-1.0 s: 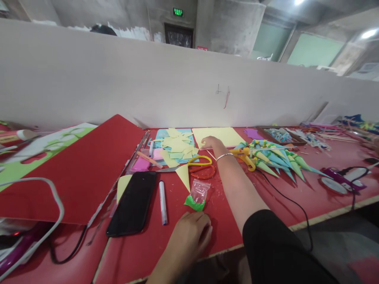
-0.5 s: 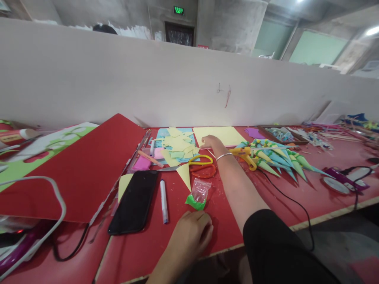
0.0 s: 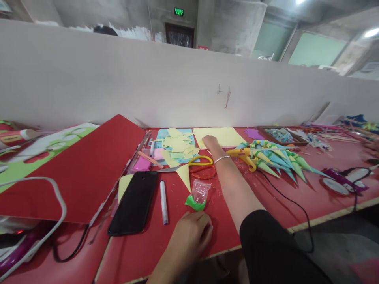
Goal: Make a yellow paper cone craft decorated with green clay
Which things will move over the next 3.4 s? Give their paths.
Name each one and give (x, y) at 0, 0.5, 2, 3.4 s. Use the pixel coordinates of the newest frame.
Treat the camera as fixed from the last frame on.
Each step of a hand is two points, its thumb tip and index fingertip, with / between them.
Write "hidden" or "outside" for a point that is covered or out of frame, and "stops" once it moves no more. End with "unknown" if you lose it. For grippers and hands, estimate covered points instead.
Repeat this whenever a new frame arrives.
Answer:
yellow paper sheet: (218, 137) (207, 114) (221, 222) (214, 214)
left hand: (208, 226)/(209, 231) (206, 220)/(216, 215) (192, 231)/(186, 210) (229, 246)/(221, 218)
right hand: (202, 145)/(204, 142) (217, 106)/(212, 103) (251, 213)/(249, 210) (243, 202)/(236, 200)

